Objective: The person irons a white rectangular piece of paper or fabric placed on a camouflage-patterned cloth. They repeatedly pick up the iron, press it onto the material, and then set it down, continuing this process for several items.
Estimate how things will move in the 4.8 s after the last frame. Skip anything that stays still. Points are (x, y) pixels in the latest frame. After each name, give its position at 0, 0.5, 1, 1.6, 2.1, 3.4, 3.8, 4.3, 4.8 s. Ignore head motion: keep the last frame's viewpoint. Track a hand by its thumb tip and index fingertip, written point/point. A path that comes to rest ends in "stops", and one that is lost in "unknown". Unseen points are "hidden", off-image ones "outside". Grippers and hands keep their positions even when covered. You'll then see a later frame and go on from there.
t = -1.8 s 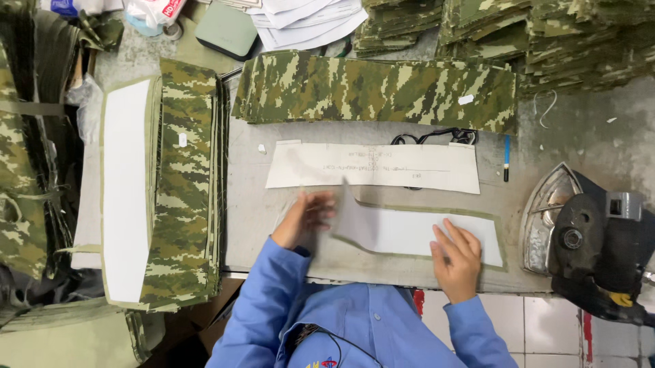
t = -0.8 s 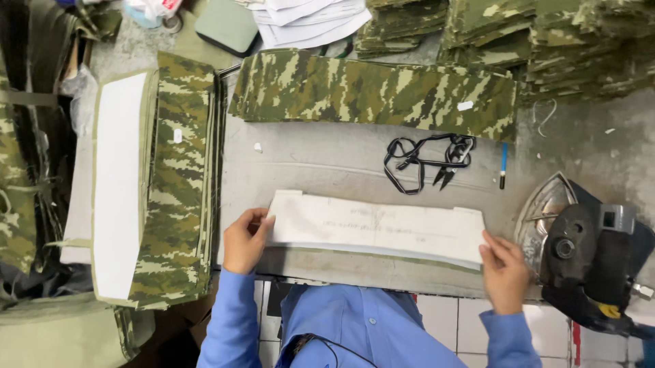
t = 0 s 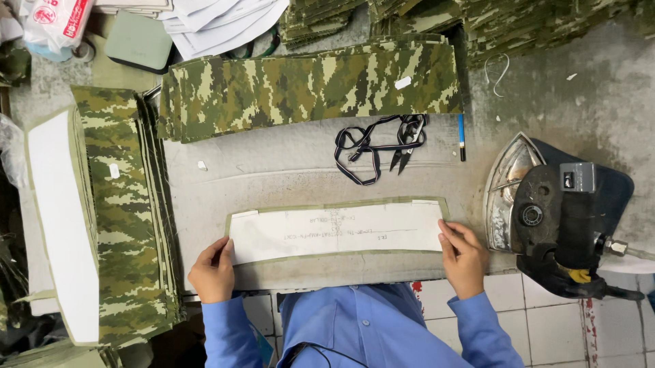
black thread snips with lanyard: (405, 149) (405, 149) (364, 150) (228, 193) (234, 191) (408, 179) (407, 174) (406, 138) (406, 138)
steam iron with black handle: (545, 210) (545, 210) (545, 210) (545, 210) (545, 210) (545, 210) (545, 210) (537, 211) (448, 239)
left hand: (228, 245)/(225, 240) (229, 243)/(226, 241) (232, 242)/(231, 238) (228, 244)/(229, 236) (250, 238)/(250, 227) (393, 198)/(393, 200) (396, 205)/(395, 207) (396, 214)/(405, 203) (363, 219)/(373, 208)
right hand: (442, 236)/(441, 223) (441, 185)/(421, 172) (391, 143)/(386, 132) (252, 206)/(260, 181) (248, 208)/(254, 186) (406, 199)/(405, 174) (407, 186)/(408, 157) (546, 174)/(580, 156) (438, 242)/(444, 206)

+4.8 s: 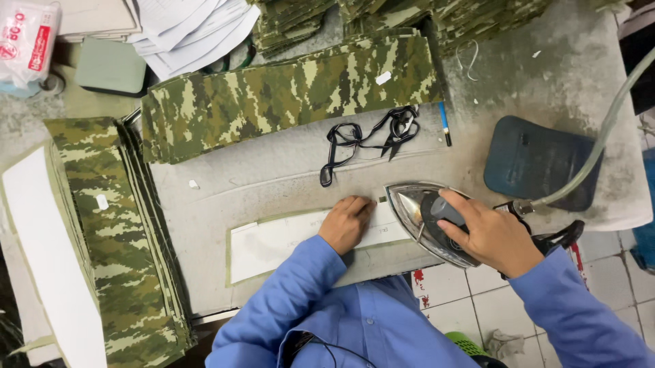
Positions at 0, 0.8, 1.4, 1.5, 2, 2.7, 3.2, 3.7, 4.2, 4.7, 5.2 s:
camouflage collar piece with white interfacing: (333, 237) (333, 237) (333, 237) (333, 237) (333, 237) (341, 233) (347, 230) (403, 181) (291, 91) (291, 85) (293, 85)
white paper collar template: (333, 236) (333, 236) (333, 236) (333, 236) (333, 236) (343, 229) (322, 163) stops
steam iron with black handle: (450, 223) (337, 217) (312, 224) (324, 227) (506, 184) (536, 171) stops
left hand: (366, 216)/(374, 204) (259, 234)/(260, 226) (255, 250)/(246, 224) (256, 251)/(249, 226) (259, 243)/(250, 243) (233, 262)/(234, 260) (245, 260)/(234, 250) (289, 229)/(292, 213) (260, 109)/(225, 45) (263, 120)/(218, 35) outside
right hand: (444, 227)/(444, 192) (320, 232)/(299, 203) (286, 246)/(269, 219) (300, 249)/(287, 222) (506, 170)/(530, 139) (447, 206)/(453, 197) (332, 268)/(330, 214) (461, 162)/(514, 131) (354, 116)/(366, 46) (323, 125)/(299, 62) unknown

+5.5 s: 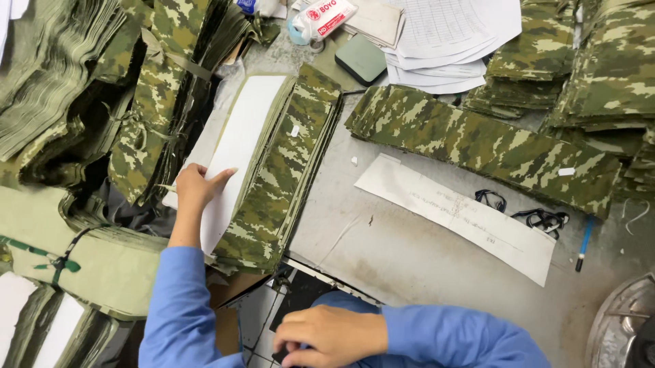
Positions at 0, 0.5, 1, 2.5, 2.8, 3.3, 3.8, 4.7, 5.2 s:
camouflage collar piece with white interfacing: (233, 164) (231, 157) (427, 325) (518, 288) (510, 287) (495, 288) (478, 282) (439, 263) (439, 263)
left hand: (233, 168)/(205, 172) (231, 161)/(200, 161) (411, 297)/(411, 275) (508, 264)/(521, 259) (515, 268)/(516, 266) (466, 259)/(467, 254) (413, 220)/(424, 231) outside (427, 212)/(415, 185)
right hand: (287, 357)/(282, 351) (429, 300)/(424, 296) (496, 331)/(492, 332) (530, 259)/(522, 259) (518, 266)/(516, 264) (483, 273)/(491, 272) (550, 310)/(558, 303) outside (575, 250)/(573, 247)

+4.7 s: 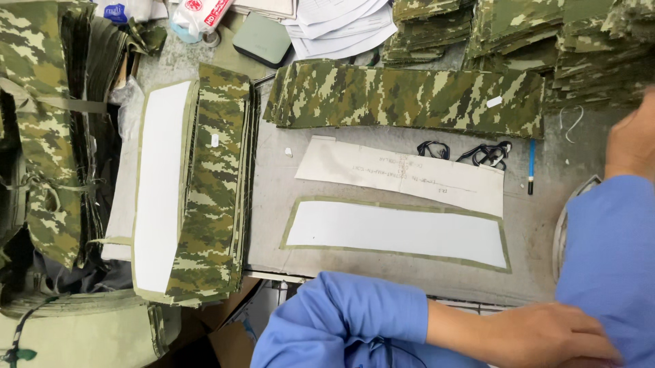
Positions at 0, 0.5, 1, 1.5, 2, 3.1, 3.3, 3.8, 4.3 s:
white paper collar template: (401, 174) (395, 169) (400, 203) (390, 223) (396, 221) (382, 216) stops
black thread snips with lanyard: (491, 156) (491, 156) (491, 156) (491, 156) (491, 156) (337, 171) (325, 169) (324, 170) (363, 174)
left hand: outside/(614, 365) (369, 178)/(349, 155) (296, 188)/(292, 185) (294, 211)/(290, 209) (295, 211)/(293, 210) (308, 218)/(313, 204) (311, 217)/(315, 202) (309, 217)/(313, 201) (322, 215)/(316, 205)
right hand: (643, 105)/(645, 90) (516, 172)/(515, 170) (509, 218)/(515, 200) (489, 238)/(489, 226) (497, 191)/(481, 179) (335, 180)/(341, 165) (322, 185)/(332, 164) (321, 188)/(328, 167) (365, 190)/(367, 171)

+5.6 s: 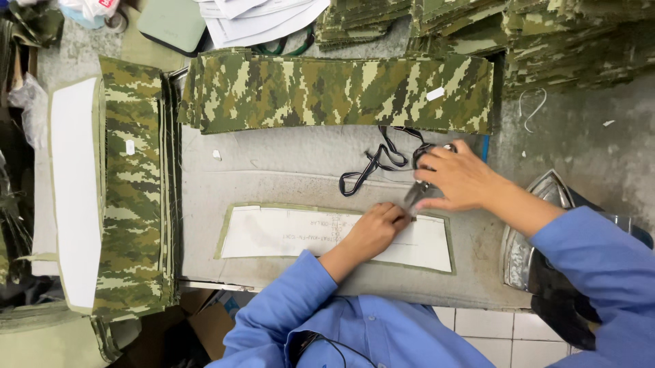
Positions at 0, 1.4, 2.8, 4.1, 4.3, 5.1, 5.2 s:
white paper collar template: (336, 234) (336, 234) (336, 234) (336, 234) (340, 243) (347, 165) (347, 165)
black thread snips with lanyard: (420, 190) (433, 138) stops
steam iron with black handle: (553, 245) (353, 225) (563, 248) (550, 265) stops
camouflage collar piece with white interfacing: (336, 234) (336, 234) (336, 234) (336, 234) (336, 234) (351, 236) (440, 207)
left hand: (404, 223)/(404, 224) (270, 226)/(276, 218) (239, 236)/(233, 226) (336, 238)/(336, 227) (241, 233)/(230, 219) (254, 229)/(257, 198) (297, 221)/(310, 211)
right hand: (417, 209)/(418, 179) (323, 239)/(313, 204) (572, 236)/(619, 208) (552, 251)/(606, 228) (445, 248)/(466, 239) (308, 245)/(315, 233) (381, 232)/(410, 222)

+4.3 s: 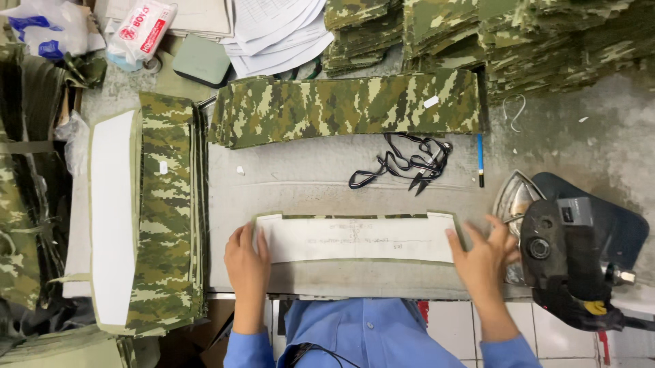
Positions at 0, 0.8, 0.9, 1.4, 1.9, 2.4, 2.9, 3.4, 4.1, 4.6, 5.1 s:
white paper collar template: (356, 238) (357, 167) stops
camouflage collar piece with white interfacing: (356, 239) (378, 223) (455, 185) (355, 107) (345, 106) stops
camouflage collar piece with white interfacing: (113, 218) (113, 218) (113, 218) (113, 218) (111, 209) (106, 220) (321, 332) (376, 245) (405, 239) (402, 239) (401, 232)
left hand: (264, 233)/(253, 222) (284, 214)/(286, 187) (322, 206)/(332, 197) (293, 83)/(278, 81) (116, 226)/(97, 247) (110, 256)/(80, 273) (294, 323)/(305, 294) (288, 234)/(292, 219) (381, 228)/(386, 222) (384, 223)/(392, 218) (359, 217)/(362, 213)
right hand: (454, 235)/(471, 226) (334, 222)/(339, 211) (399, 200)/(423, 185) (459, 106)/(462, 87) (402, 215)/(401, 210) (393, 213)/(391, 209) (395, 321)/(388, 297) (345, 280)/(361, 233) (385, 229)/(391, 219) (400, 216)/(393, 216) (376, 226)/(378, 225)

